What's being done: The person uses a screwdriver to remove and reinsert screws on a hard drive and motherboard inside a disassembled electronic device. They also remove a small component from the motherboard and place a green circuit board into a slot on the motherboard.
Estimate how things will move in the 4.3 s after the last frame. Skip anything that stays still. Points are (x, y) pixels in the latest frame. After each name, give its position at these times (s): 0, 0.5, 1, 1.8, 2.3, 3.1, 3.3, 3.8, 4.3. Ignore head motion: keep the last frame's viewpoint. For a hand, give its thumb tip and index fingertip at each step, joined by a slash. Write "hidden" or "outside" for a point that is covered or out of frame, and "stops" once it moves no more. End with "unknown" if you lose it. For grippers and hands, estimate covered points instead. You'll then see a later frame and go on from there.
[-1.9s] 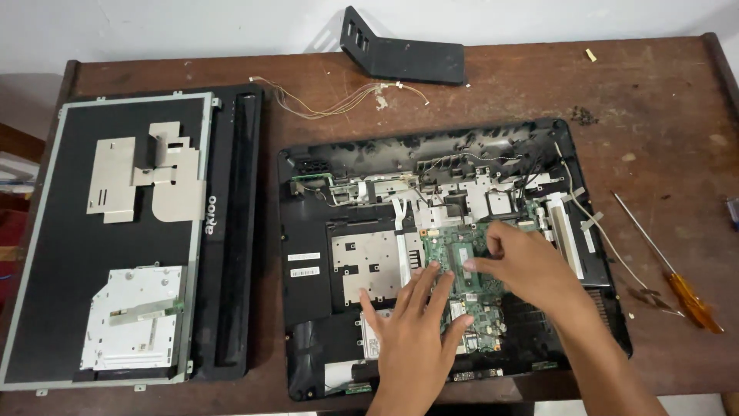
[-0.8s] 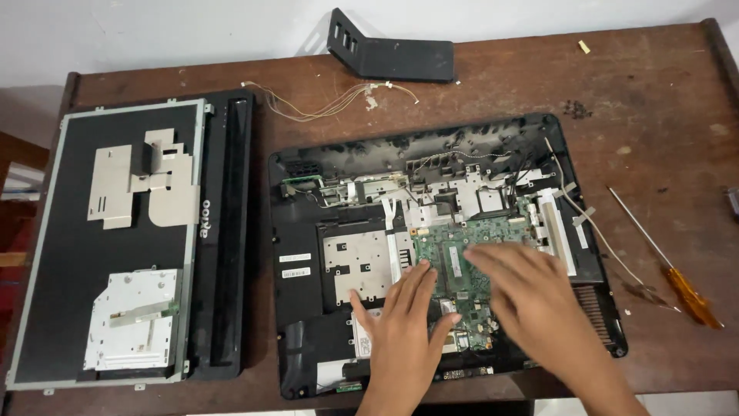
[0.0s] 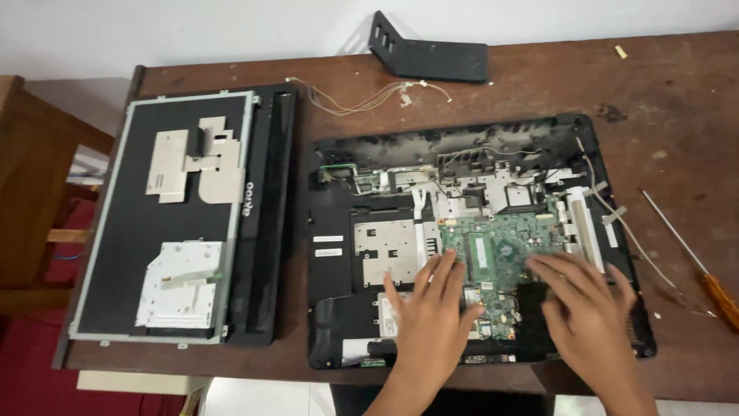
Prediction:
narrow green circuit board: (191, 278) (191, 278) (191, 278) (179, 280) (185, 276) (510, 348) (509, 349) (496, 352) (511, 333)
left hand: (481, 308)/(464, 269) (413, 313)/(398, 289) (305, 329)/(291, 314) (272, 332)/(273, 320) (275, 328)/(278, 317) (453, 333)/(431, 307) (451, 336)/(430, 312) (436, 338)/(417, 346) (454, 365)/(412, 345)
right hand: (550, 298)/(526, 265) (542, 317)/(537, 280) (523, 295)/(538, 260) (200, 290)/(184, 276) (207, 274)/(189, 267) (534, 363)/(518, 334) (530, 364)/(513, 334) (524, 363)/(506, 335) (535, 345)/(524, 323)

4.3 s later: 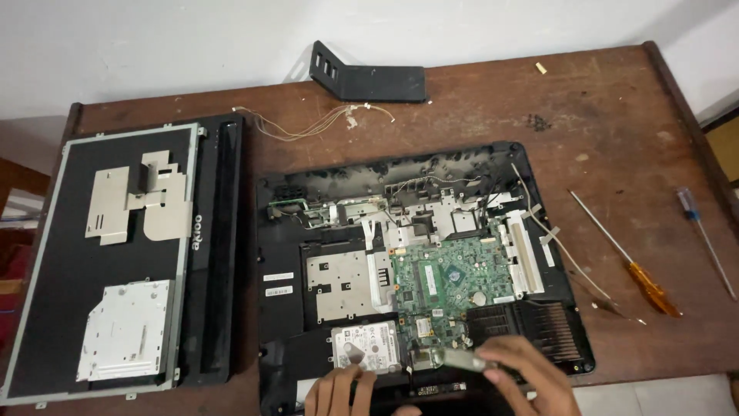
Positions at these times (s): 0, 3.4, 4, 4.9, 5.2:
narrow green circuit board: (466, 361) (442, 204) stops
orange-handled screwdriver: (630, 263) (630, 263) (627, 265) outside outside
left hand: (413, 398)/(374, 378) (394, 364)/(388, 355) (408, 354)/(381, 337) (453, 357)/(447, 332) (611, 264)/(596, 246)
right hand: (488, 372)/(477, 350) (678, 253)/(669, 242) (676, 298)/(691, 285) outside outside

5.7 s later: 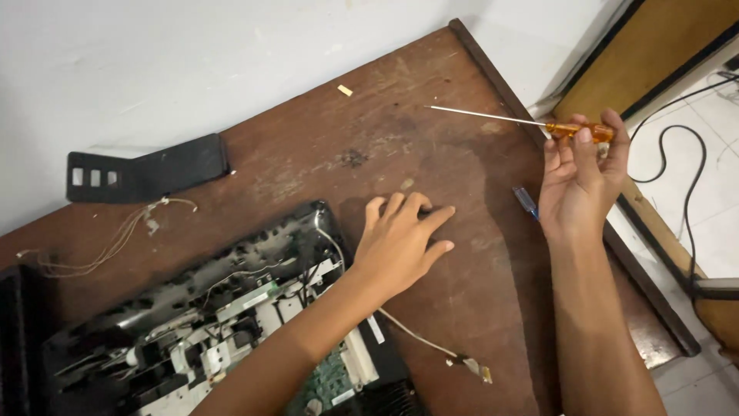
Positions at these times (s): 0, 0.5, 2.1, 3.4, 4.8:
orange-handled screwdriver: (543, 125) (542, 128) (421, 270) (352, 392) (346, 407)
tiny dark screw: hidden (447, 217) outside outside outside
left hand: (448, 244)/(449, 211) (436, 230)/(442, 218) outside outside outside
right hand: (583, 132)/(606, 118) (584, 135)/(612, 119) (426, 294)/(420, 270) (383, 391)/(396, 344) (377, 406)/(391, 362)

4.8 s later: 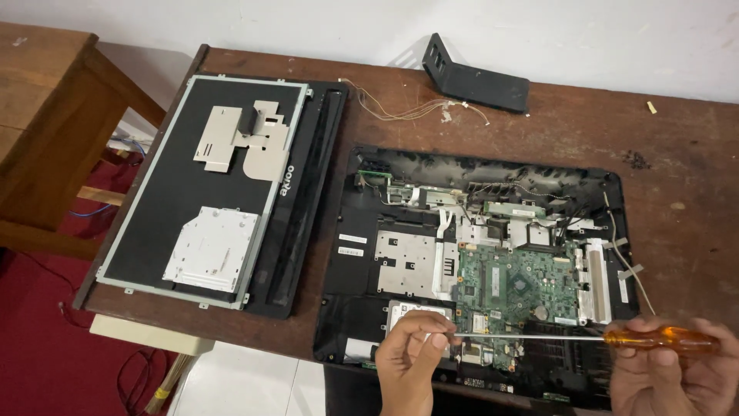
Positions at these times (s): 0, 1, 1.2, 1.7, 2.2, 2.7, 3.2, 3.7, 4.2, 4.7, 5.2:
orange-handled screwdriver: (600, 339) (581, 359) (558, 357) (528, 345) (526, 340) (528, 340) (565, 325) (660, 183) (609, 151) (597, 223) (593, 250)
tiny dark screw: (450, 335) (424, 344) (414, 332) (411, 325) (414, 322) (422, 316) (446, 298) (512, 185) (494, 200) (484, 285) (479, 316)
left hand: (441, 330)/(445, 331) (417, 338)/(421, 337) (408, 330)/(415, 329) (407, 320)/(419, 319) (406, 320)/(418, 317) (418, 314)/(434, 314) (517, 349)/(500, 304) (525, 355)/(495, 308) (518, 346)/(488, 307) (472, 311)/(466, 296) (482, 324)/(478, 320)
right hand: (666, 349)/(700, 325) (658, 382)/(681, 360) (647, 356)/(604, 348) (581, 360)/(602, 336) (572, 357)/(589, 330) (577, 359)/(595, 335) (612, 344)/(647, 315) (735, 181)/outside (659, 123)/(721, 79) (659, 187)/(701, 136) (655, 217)/(700, 157)

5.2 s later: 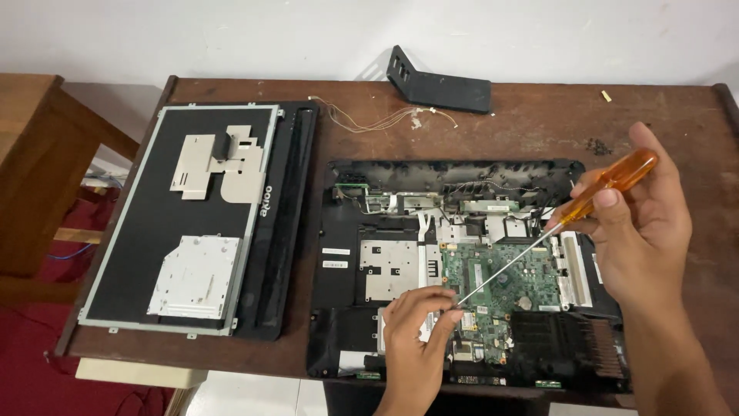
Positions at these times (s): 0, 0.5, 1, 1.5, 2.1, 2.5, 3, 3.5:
orange-handled screwdriver: (554, 229) (569, 255) (555, 261) (550, 196) (516, 157) (514, 156) (510, 158) (504, 165)
tiny dark screw: (456, 305) (456, 310) (463, 301) (488, 228) (468, 198) stops
left hand: (461, 313)/(458, 309) (460, 314)/(461, 312) (464, 301)/(463, 304) (485, 295)/(454, 257) (485, 310)/(451, 268) stops
right hand: (602, 191)/(636, 131) (621, 224)/(668, 173) (594, 239)/(650, 189) (584, 168)/(646, 120) (535, 137)/(571, 91) (537, 135)/(572, 90) (529, 139)/(565, 92) (514, 152)/(543, 106)

